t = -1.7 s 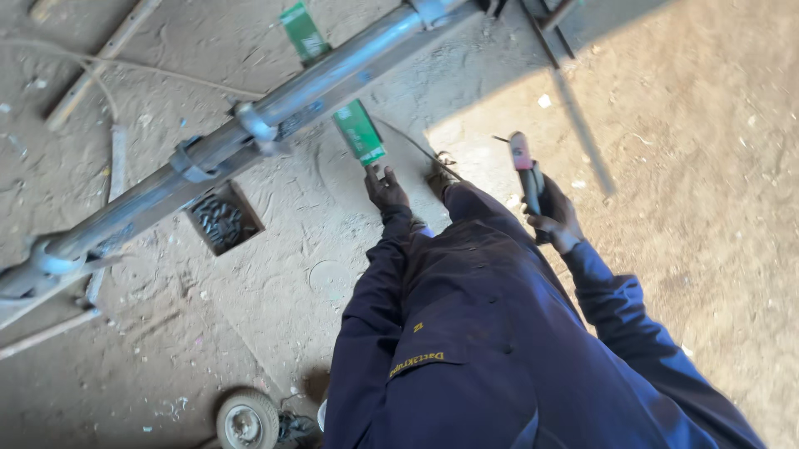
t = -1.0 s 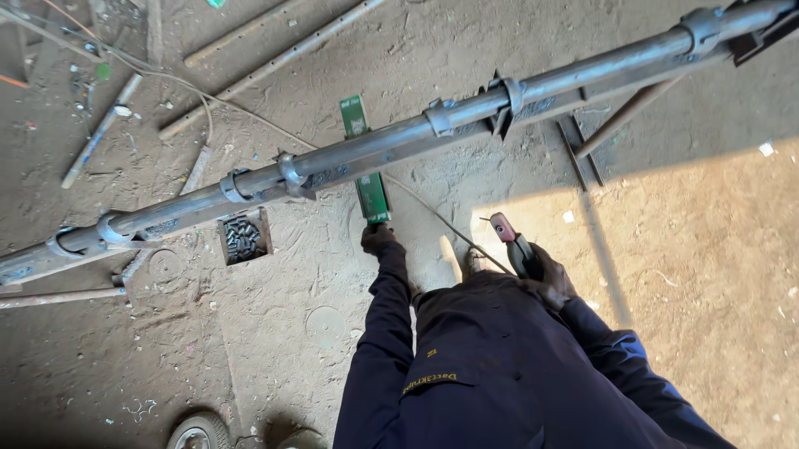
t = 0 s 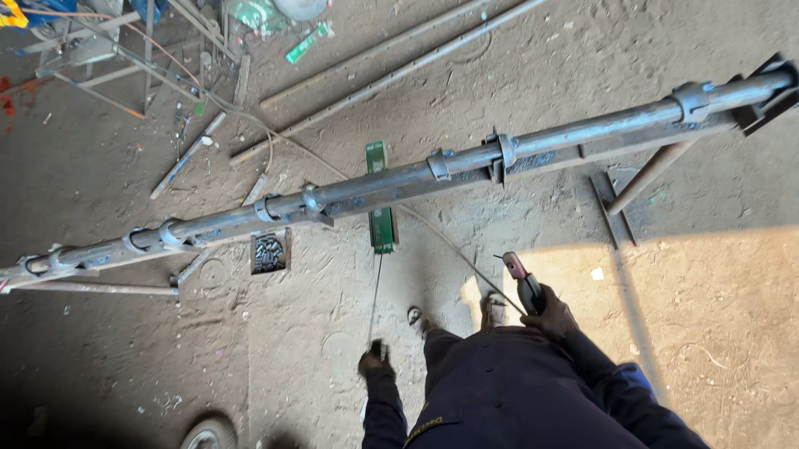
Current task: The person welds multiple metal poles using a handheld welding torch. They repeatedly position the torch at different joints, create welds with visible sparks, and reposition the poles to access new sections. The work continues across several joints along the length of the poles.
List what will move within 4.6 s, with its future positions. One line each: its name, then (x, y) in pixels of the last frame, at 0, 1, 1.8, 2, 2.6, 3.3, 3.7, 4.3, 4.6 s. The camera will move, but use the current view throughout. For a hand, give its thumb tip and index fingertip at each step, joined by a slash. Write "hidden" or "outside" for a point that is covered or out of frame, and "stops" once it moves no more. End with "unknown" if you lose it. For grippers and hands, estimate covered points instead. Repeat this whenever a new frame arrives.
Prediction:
pink and black welding electrode holder: (524, 283) (525, 287) (533, 289) (532, 287) (524, 295) (513, 298) (515, 305) (431, 314) (402, 297)
thin welding rod: (376, 303) (423, 366) (462, 290) (433, 293) (422, 289) (413, 292) (424, 263) (383, 244) (363, 233)
black welding cable: (468, 263) (472, 262) (484, 259) (479, 259) (470, 256) (453, 248) (457, 268) (393, 292) (355, 275)
left hand: (368, 340)/(367, 335) (445, 314)/(450, 310) (449, 305)/(458, 296) (433, 295)/(441, 284) (430, 292)/(437, 280) (421, 295)/(428, 277) (354, 269)/(345, 251) (300, 225)/(288, 205) (310, 225)/(301, 206)
right hand: (521, 318)/(538, 284) (529, 312)/(536, 286) (530, 312)/(533, 296) (538, 317)/(529, 299) (535, 321)/(521, 302) (520, 332)/(518, 292) (516, 348)/(515, 295) (412, 354)/(442, 299) (386, 338)/(416, 285)

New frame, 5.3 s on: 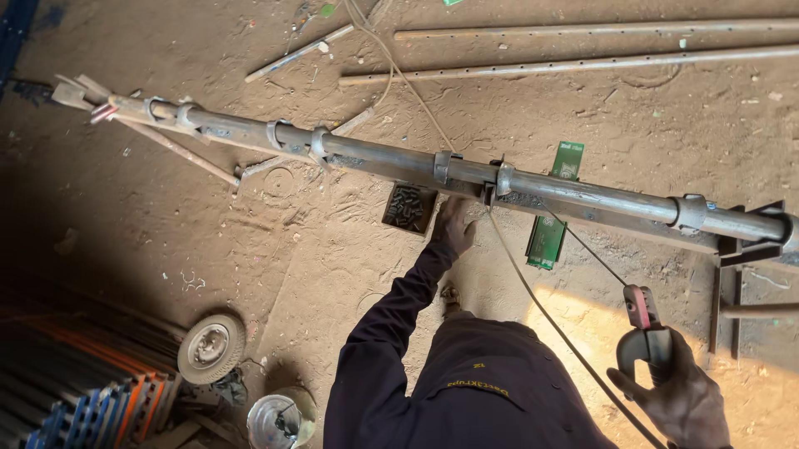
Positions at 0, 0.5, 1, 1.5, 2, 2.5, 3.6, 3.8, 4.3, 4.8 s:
pink and black welding electrode holder: (647, 332) (656, 326) (648, 373) (609, 392) (588, 389) (578, 382) (571, 373) (569, 373) stops
thin welding rod: (587, 247) (590, 243) (589, 272) (560, 277) (549, 275) (544, 275) (538, 269) stops
left hand: (472, 220)/(473, 200) (477, 233)/(474, 211) (466, 191)/(465, 167) (493, 202)/(508, 165) (484, 201)/(501, 169) (486, 195)/(502, 167) (484, 196)/(501, 167) (486, 196)/(501, 168) (486, 193)/(503, 168) (494, 171)/(506, 160)
right hand: (612, 370)/(660, 333) (625, 367)/(668, 328) (610, 406)/(657, 370) (572, 424)/(625, 388) (550, 417)/(603, 384) (536, 409)/(593, 375) (534, 401)/(585, 363) stops

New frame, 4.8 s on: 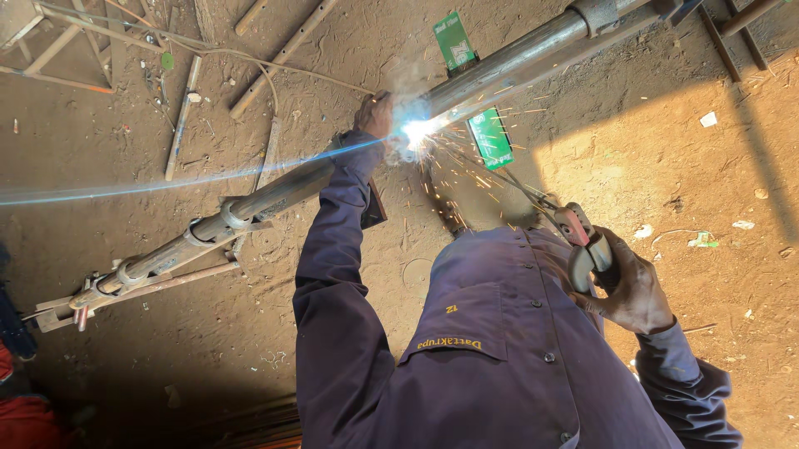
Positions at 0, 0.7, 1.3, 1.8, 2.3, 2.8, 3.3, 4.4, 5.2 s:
pink and black welding electrode holder: (586, 247) (631, 251) (659, 235) (656, 177) (755, 98) outside hidden outside outside
thin welding rod: (493, 172) (538, 173) (550, 134) (545, 60) outside outside hidden (469, 29) (466, 34)
black welding cable: (537, 207) (561, 228) (577, 230) (576, 230) (544, 235) (558, 217) (627, 126) (642, 107) (638, 110)
left hand: (397, 108)/(398, 88) (402, 132)/(397, 101) (402, 136)/(399, 101) (554, 223)/(569, 198) (504, 241)/(500, 232) (489, 235)/(486, 232) (506, 210)/(502, 207) (572, 213)/(553, 230) (571, 214)/(549, 232)
right hand: (572, 295)/(595, 230) (608, 303)/(633, 237) (640, 284)/(660, 220) (639, 241)/(640, 167) outside/(748, 78) (792, 68)/(790, 30) outside outside outside

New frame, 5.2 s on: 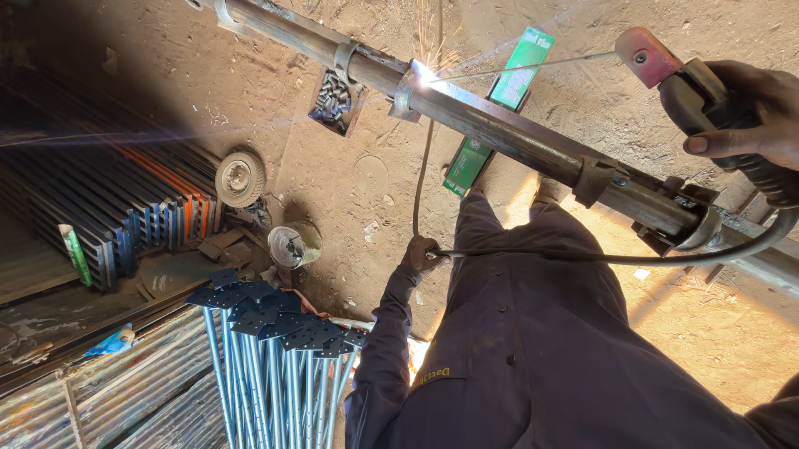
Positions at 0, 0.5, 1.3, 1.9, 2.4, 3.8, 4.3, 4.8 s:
pink and black welding electrode holder: (694, 100) (694, 100) (691, 101) (663, 221) (483, 306) (420, 291) stops
thin welding rod: (524, 67) (533, 66) (530, 67) (579, 67) (470, 176) (413, 193) stops
black welding cable: (549, 253) (551, 253) (548, 255) (475, 252) (400, 253) (378, 252) stops
left hand: (454, 261)/(436, 254) (456, 260)/(440, 252) (452, 258)/(440, 252) (409, 223)/(397, 219) (381, 226)/(370, 218) (378, 236)/(367, 225) stops
right hand: (683, 154)/(693, 88) (684, 154)/(689, 93) (680, 156)/(684, 99) (606, 273)/(663, 219) (445, 324)/(504, 305) (390, 306)/(442, 289) stops

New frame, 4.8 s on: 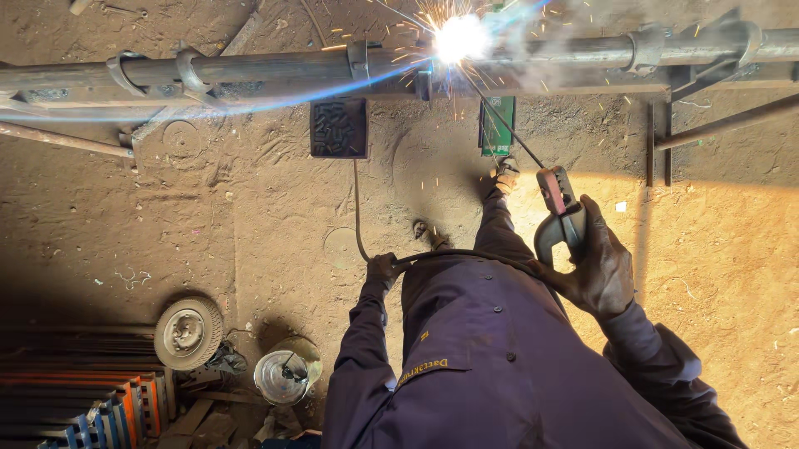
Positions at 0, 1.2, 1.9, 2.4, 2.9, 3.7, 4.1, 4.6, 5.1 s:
pink and black welding electrode holder: (562, 217) (559, 214) (583, 212) (582, 201) (645, 172) (561, 183) (491, 193) (475, 206) (508, 193)
thin welding rod: (502, 120) (496, 113) (513, 90) (510, 82) (605, 62) (534, 71) (497, 86) (486, 113) (505, 90)
black welding cable: (449, 252) (446, 250) (448, 252) (452, 243) (495, 219) (420, 170) (393, 159) (390, 160) (408, 160)
left hand: (418, 261)/(400, 259) (415, 260)/(398, 259) (413, 261)/(396, 258) (413, 255)/(397, 253) (429, 201)/(415, 190) (354, 106)/(343, 55) (312, 120)/(305, 104) (331, 153)/(335, 141) (332, 143)/(328, 129)
right hand: (530, 264)/(587, 196) (527, 260)/(583, 193) (547, 255)/(609, 193) (547, 245)/(605, 181) (600, 210)/(641, 153) (523, 212)/(571, 168) (447, 210)/(509, 183) (425, 223)/(494, 198) (460, 216)/(526, 183)

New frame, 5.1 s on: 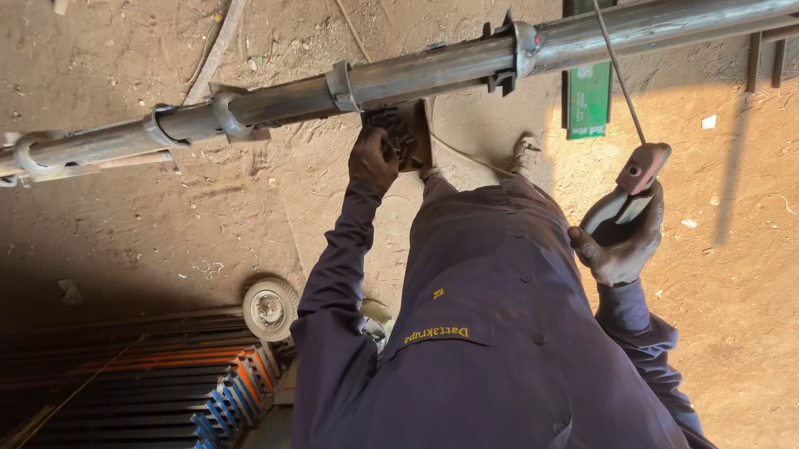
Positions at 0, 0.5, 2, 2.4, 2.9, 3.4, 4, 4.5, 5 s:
pink and black welding electrode holder: (627, 200) (636, 190) (641, 188) (709, 139) outside (798, 45) (776, 36) (762, 43) (774, 37)
thin welding rod: (618, 69) (617, 50) (628, 37) outside (613, 10) (584, 37) (563, 33) (553, 41) (563, 24)
black welding cable: (493, 167) (501, 166) (494, 165) (584, 183) (655, 180) (663, 193) (652, 192) stops
left hand: (392, 146)/(385, 132) (431, 63)/(421, 56) (427, 49)/(428, 45) (505, 117)/(509, 103) (537, 190)/(531, 182) (535, 206)/(529, 206) (527, 210)/(520, 205) stops
right hand: (569, 232)/(647, 182) (580, 223)/(653, 173) (583, 219)/(663, 168) (652, 198)/(721, 107) outside (790, 130)/outside (759, 131)/outside (750, 132)/outside (747, 120)/outside

